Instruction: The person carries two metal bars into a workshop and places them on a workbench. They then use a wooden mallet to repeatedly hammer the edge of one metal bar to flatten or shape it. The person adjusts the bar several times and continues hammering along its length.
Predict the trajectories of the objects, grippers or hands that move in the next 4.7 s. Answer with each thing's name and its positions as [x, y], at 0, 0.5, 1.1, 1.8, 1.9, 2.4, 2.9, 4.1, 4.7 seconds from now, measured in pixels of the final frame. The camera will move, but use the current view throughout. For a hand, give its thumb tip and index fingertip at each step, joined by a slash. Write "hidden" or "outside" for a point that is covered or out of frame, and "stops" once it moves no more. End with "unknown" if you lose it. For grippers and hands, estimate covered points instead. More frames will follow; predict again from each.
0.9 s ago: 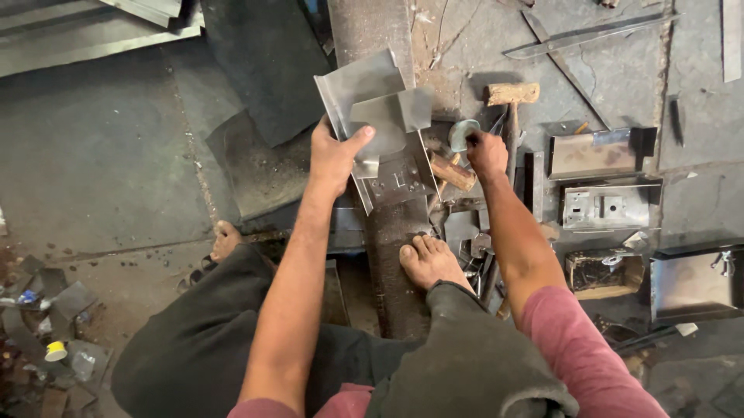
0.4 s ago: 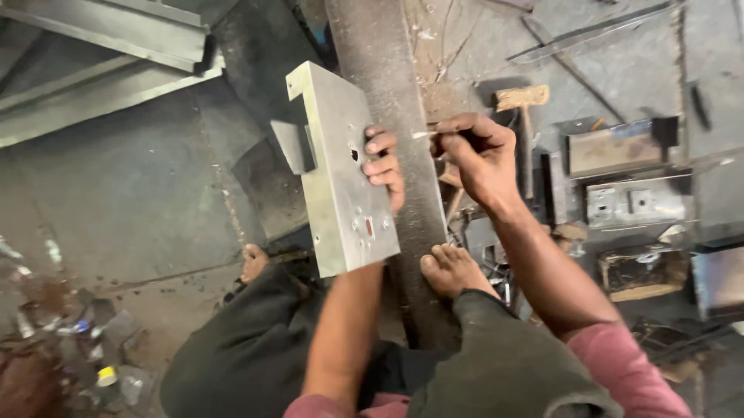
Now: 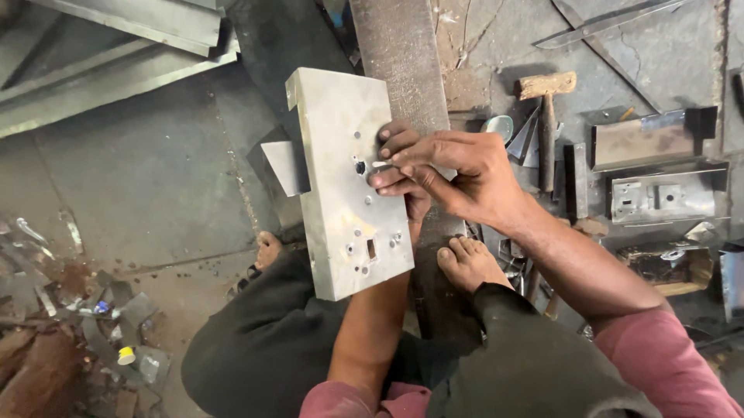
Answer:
steel lock case with latch plate inside: [349, 181] [356, 184] [358, 184] [365, 174] [392, 150] [522, 137] [660, 155] [655, 148] [655, 148]
steel lock case with square keyhole plate: [665, 196] [665, 196] [665, 196] [665, 196] [665, 196] [665, 196] [665, 196] [388, 110] [410, 126]
thin white-tipped marking stick: [384, 164] [371, 175] [373, 170] [383, 161] [444, 127] hidden hidden hidden hidden
left hand: [377, 137]/[384, 141] [364, 164]/[374, 159] [359, 175]/[374, 163] [360, 167]/[380, 148] [384, 148]/[398, 129] [524, 138]/[505, 104] [459, 148]/[454, 129] [395, 149]/[382, 134] [382, 154]/[365, 135]
right hand: [414, 168]/[401, 161] [391, 182]/[386, 166] [387, 179]/[382, 163] [412, 160]/[406, 154] [457, 128]/[453, 122] [538, 185]/[542, 187] [652, 167]/[660, 180] [528, 178]/[542, 171] [554, 185]/[558, 176]

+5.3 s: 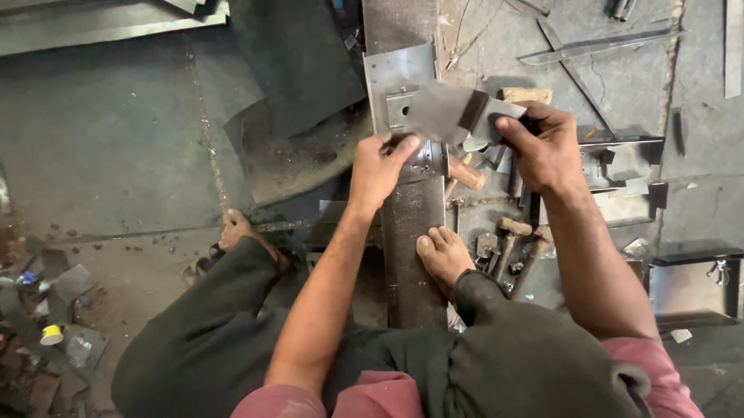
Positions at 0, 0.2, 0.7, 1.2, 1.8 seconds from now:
steel lock case with square keyhole plate: [403, 113] [403, 113] [404, 115] [408, 163] [411, 164]
bent steel latch plate: [460, 114] [450, 117] [460, 71] [422, 156] [424, 155]
left hand: [414, 145]/[413, 140] [411, 135]/[406, 136] [384, 124]/[366, 112] [400, 205]/[370, 150] [394, 166]/[371, 142]
right hand: [501, 120]/[500, 120] [483, 133]/[490, 123] [495, 87]/[493, 84] [454, 147]/[456, 151] [455, 158]/[453, 159]

